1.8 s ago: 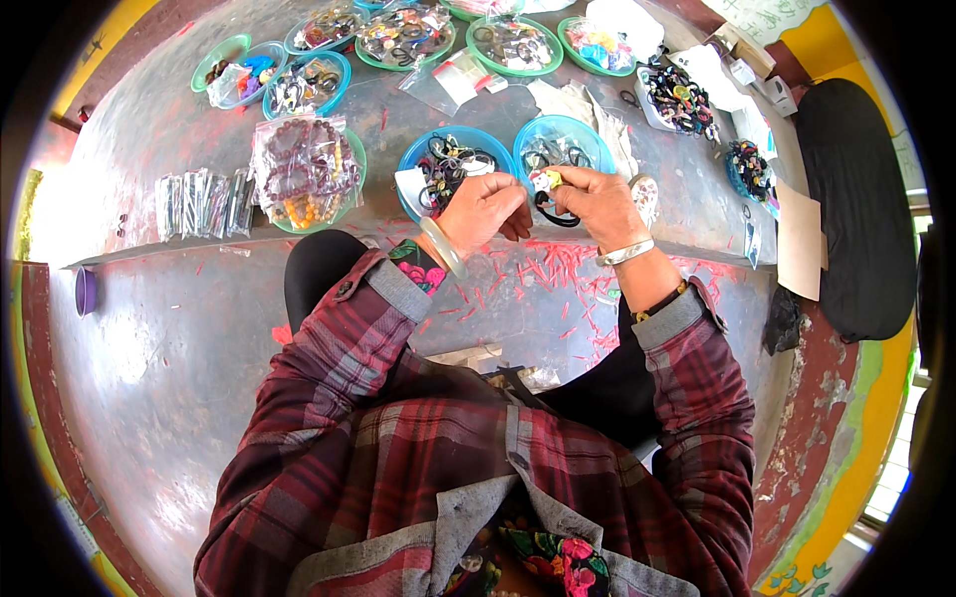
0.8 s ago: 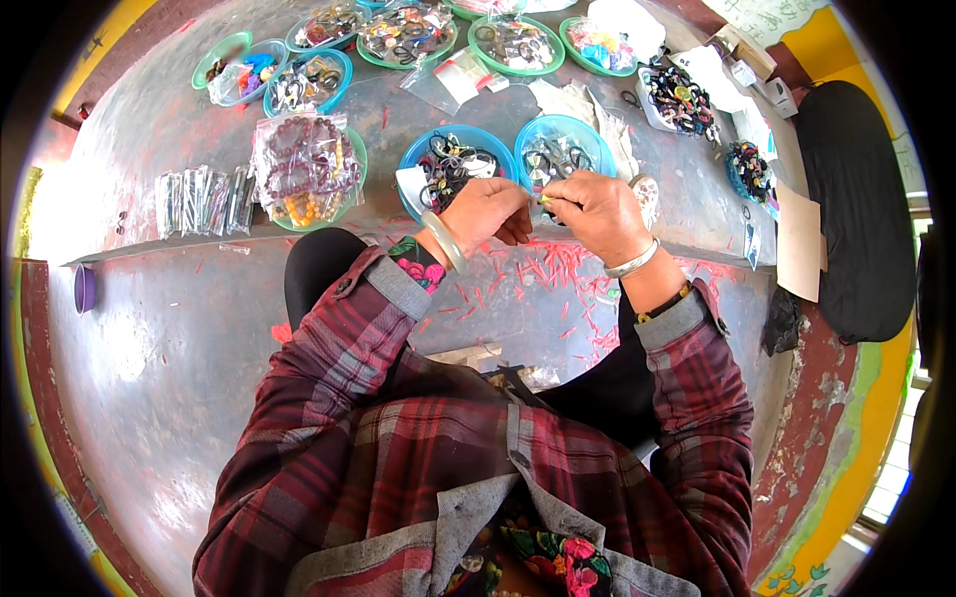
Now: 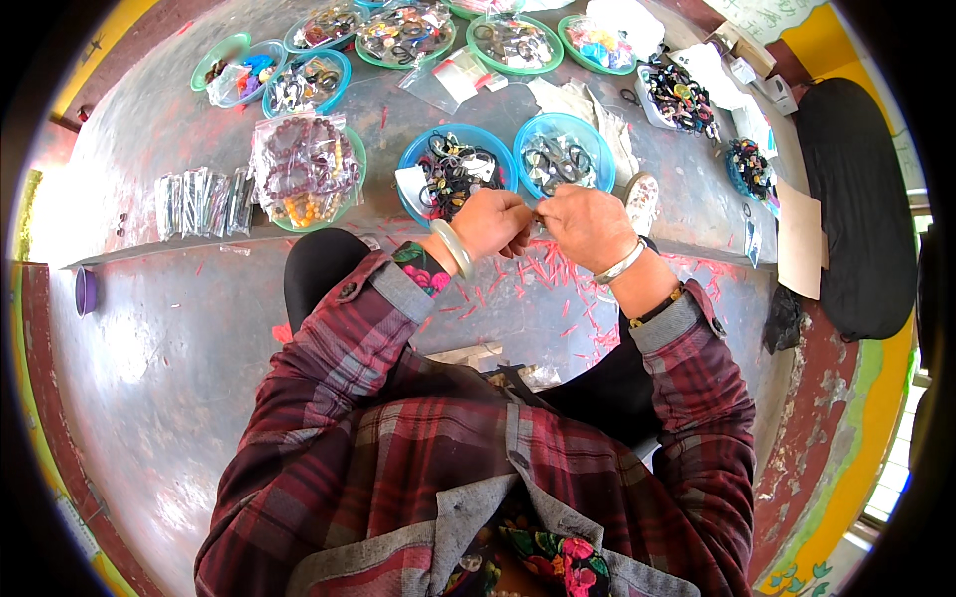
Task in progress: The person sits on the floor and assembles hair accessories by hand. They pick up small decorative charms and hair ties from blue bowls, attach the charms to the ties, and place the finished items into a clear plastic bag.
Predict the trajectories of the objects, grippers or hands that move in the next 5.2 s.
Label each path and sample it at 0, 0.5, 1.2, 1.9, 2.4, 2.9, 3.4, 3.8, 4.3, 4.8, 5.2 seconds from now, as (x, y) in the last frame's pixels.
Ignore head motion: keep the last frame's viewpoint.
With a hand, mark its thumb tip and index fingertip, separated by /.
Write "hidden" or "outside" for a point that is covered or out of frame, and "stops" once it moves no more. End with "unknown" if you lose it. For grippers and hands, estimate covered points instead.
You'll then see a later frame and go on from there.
black hair tie with colorful charm: (543, 210) (538, 211) (548, 214) (561, 241) (549, 249) (532, 202) (543, 206) (533, 205) (537, 208) (541, 206) (531, 205)
left hand: (529, 209)/(525, 232) (527, 208)/(527, 227) (530, 207)/(522, 209) (539, 224)/(537, 214) (534, 232)/(539, 231) (528, 200)/(538, 200) (530, 204)/(543, 202) (526, 197)/(543, 187) (525, 208)/(544, 197) (535, 214)/(551, 203) (539, 216)/(542, 212)
right hand: (551, 215)/(554, 220) (549, 215)/(545, 192) (553, 201)/(545, 203) (554, 203)/(552, 210) (547, 215)/(544, 218) (562, 200)/(559, 187) (550, 206)/(560, 202) (540, 204)/(557, 195) (557, 195)/(559, 196) (558, 193)/(560, 207) (551, 200)/(554, 214)

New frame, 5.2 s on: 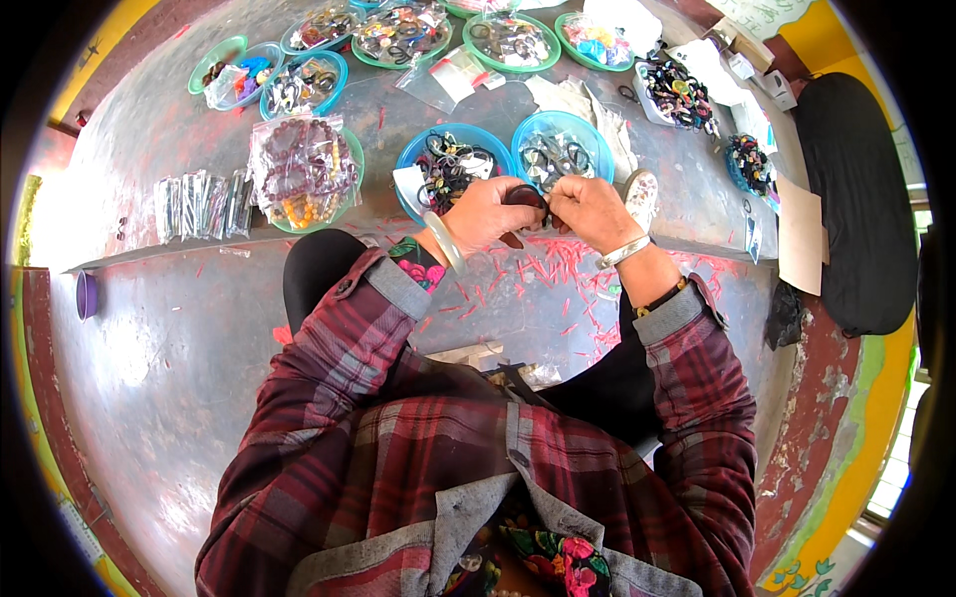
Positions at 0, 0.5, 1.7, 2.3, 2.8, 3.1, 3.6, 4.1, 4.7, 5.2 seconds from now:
left hand: (536, 214)/(539, 210) (530, 213)/(531, 213) (527, 190)/(527, 195) (534, 197)/(528, 201) (535, 196)/(531, 197) (537, 199)/(531, 194) (539, 210)/(538, 195) (539, 202)/(533, 200) (541, 212)/(542, 212) (533, 207)/(530, 205)
right hand: (549, 197)/(552, 212) (545, 200)/(551, 216) (548, 212)/(545, 206) (552, 217)/(553, 214) (555, 198)/(558, 192) (555, 192)/(561, 192) (557, 196)/(561, 199) (563, 210)/(567, 215) (555, 211)/(561, 220) (555, 205)/(557, 203)

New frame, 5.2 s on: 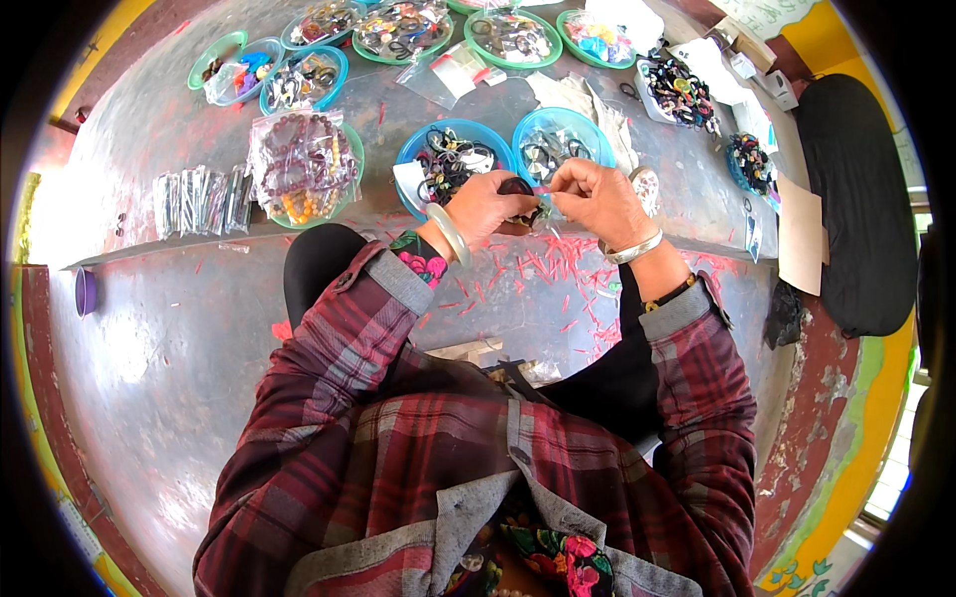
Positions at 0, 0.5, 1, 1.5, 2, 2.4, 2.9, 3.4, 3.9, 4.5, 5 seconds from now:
black hair tie with colorful charm: (524, 203) (526, 208) (531, 201) (532, 204) (536, 202) (539, 187) (546, 200) (548, 218) (539, 225) (528, 222) (529, 220)
left hand: (535, 203)/(532, 201) (540, 208)/(537, 210) (540, 209)/(538, 203) (538, 216)/(538, 202) (540, 204)/(540, 196) (542, 208)/(543, 190) (548, 219)/(551, 202) (541, 199)/(553, 203) (537, 197)/(547, 208) (528, 187)/(541, 198) (525, 184)/(538, 194)
right hand: (557, 201)/(559, 200) (554, 225)/(550, 219) (550, 223)/(550, 220) (551, 224)/(550, 219) (554, 213)/(553, 210) (553, 202)/(555, 199) (560, 193)/(559, 180) (564, 201)/(559, 194) (561, 208)/(553, 201) (558, 208)/(543, 200) (561, 219)/(541, 212)

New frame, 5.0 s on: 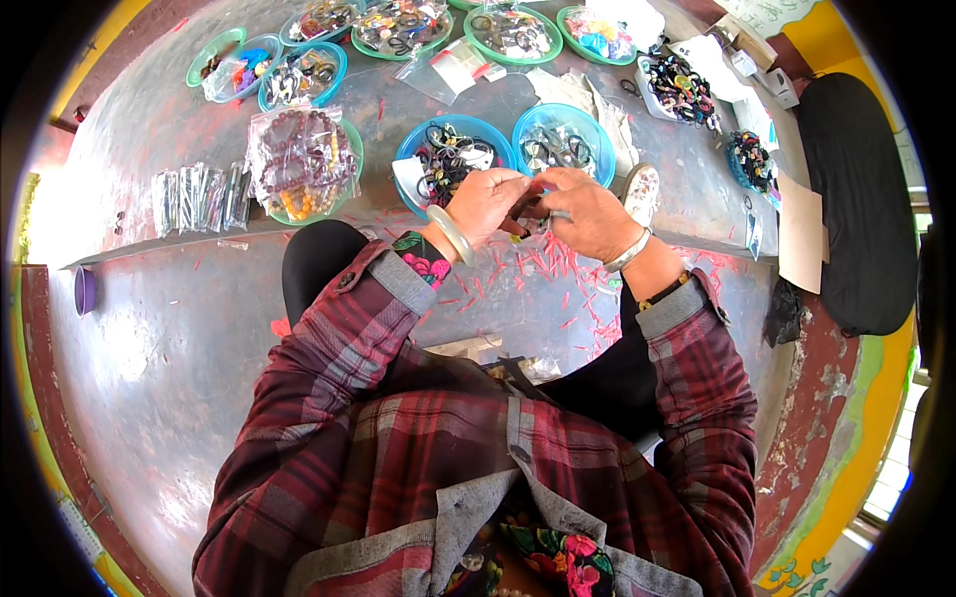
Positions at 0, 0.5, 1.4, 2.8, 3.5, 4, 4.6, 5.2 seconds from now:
black hair tie with colorful charm: (529, 216) (530, 222) (529, 202) (541, 188) (535, 186) (532, 191) (517, 181) (523, 182)
small clear plastic bag: (532, 216) (533, 217) (531, 194) (544, 176) (532, 165) (530, 173) (516, 175) (520, 167)
thin red adhesive backing strip: hidden hidden (533, 172) (550, 147) (528, 135) (511, 146) (507, 142) (503, 139)
left hand: (525, 180)/(538, 190) (524, 178)/(539, 187) (512, 162)/(527, 171) (532, 175)/(542, 174) (522, 161)/(531, 164) (506, 145)/(531, 161) (488, 138)/(510, 149) (504, 152)/(517, 152)
right hand: (561, 216)/(541, 208) (561, 214)/(540, 201) (548, 185)/(551, 191) (576, 155)/(570, 161) (548, 171)/(547, 173) (547, 176)/(545, 176) (549, 178)/(551, 180) (548, 181)/(544, 185)

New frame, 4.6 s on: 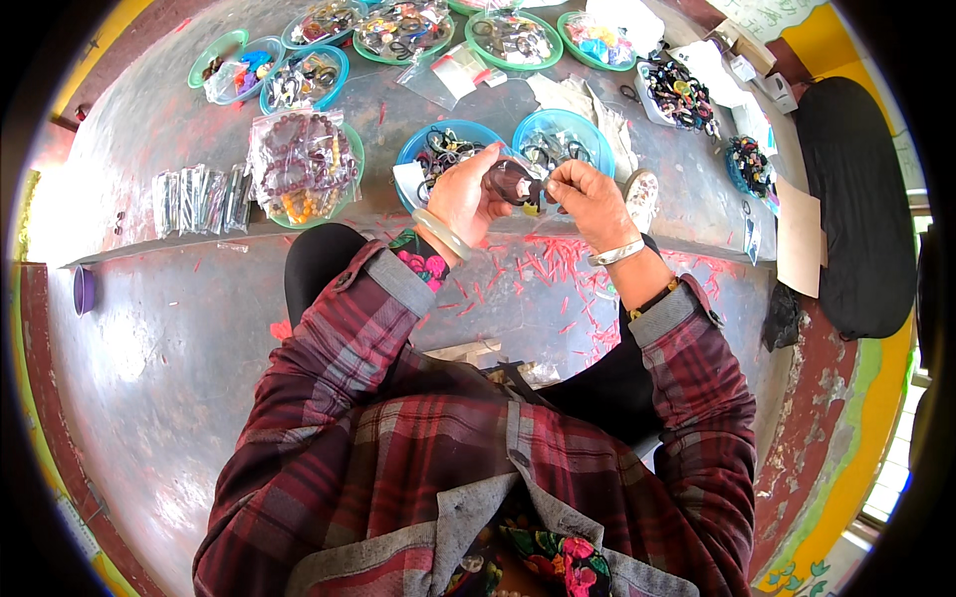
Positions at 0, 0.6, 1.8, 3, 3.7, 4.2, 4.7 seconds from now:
black hair tie with colorful charm: (518, 187) (524, 188) (541, 199) (533, 186) (529, 181) (524, 187) (534, 197)
small clear plastic bag: (517, 181) (521, 173) (544, 188) (532, 174) (528, 170) (526, 178) (537, 186)
thin red adhesive backing strip: (508, 149) (505, 145) (555, 165) (529, 146) (523, 140) (527, 150) (543, 159)
left hand: (489, 144)/(511, 155) (506, 158)/(518, 158) (525, 170)/(546, 182) (509, 156)/(531, 166) (503, 155)/(523, 161) (505, 158)/(522, 159) (516, 164)/(535, 168)

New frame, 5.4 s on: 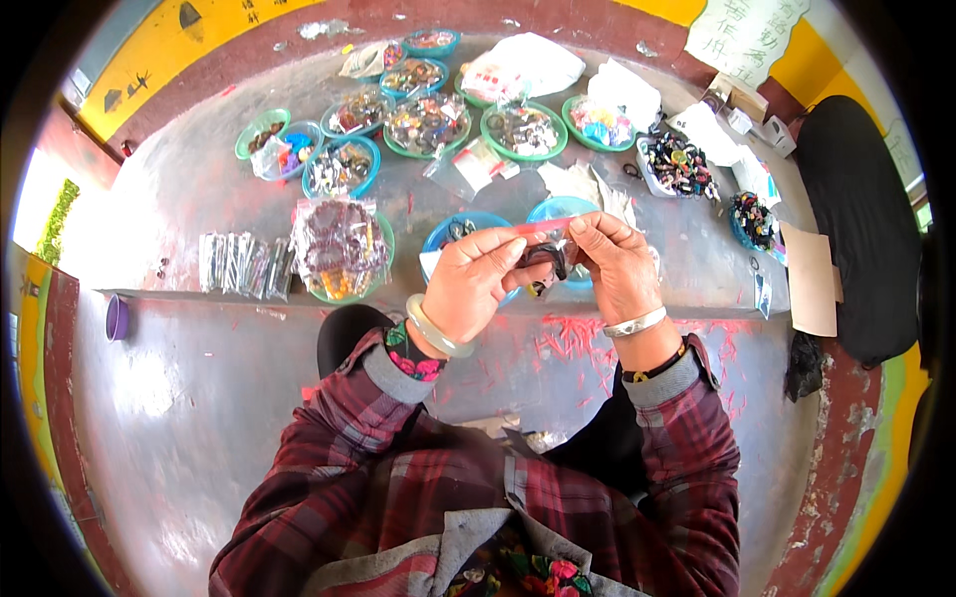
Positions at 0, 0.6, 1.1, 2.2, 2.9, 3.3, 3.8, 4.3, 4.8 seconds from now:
black hair tie with colorful charm: (542, 263) (576, 252) hidden hidden hidden hidden hidden (560, 260) (567, 260)
small clear plastic bag: (545, 251) (576, 254) (575, 261) hidden hidden (575, 257) stops
thin red adhesive backing strip: (544, 227) hidden hidden hidden hidden (580, 245) (620, 246) (650, 246) hidden
left hand: (511, 243)/(537, 233) (567, 245)/(581, 234) (571, 254)/(584, 238) (562, 267)/(576, 254) (565, 268)/(578, 254) (561, 259)/(572, 247) (563, 262)/(573, 249) (555, 248)/(562, 248) (561, 248)/(569, 248)
right hand: (578, 221)/(570, 234) (592, 242)/(592, 229) (592, 250)/(590, 235) (585, 259)/(584, 255) (586, 255)/(589, 256) (597, 252)/(603, 244) (590, 254)/(594, 252) (670, 237)/(668, 237) (608, 313)/(608, 314)

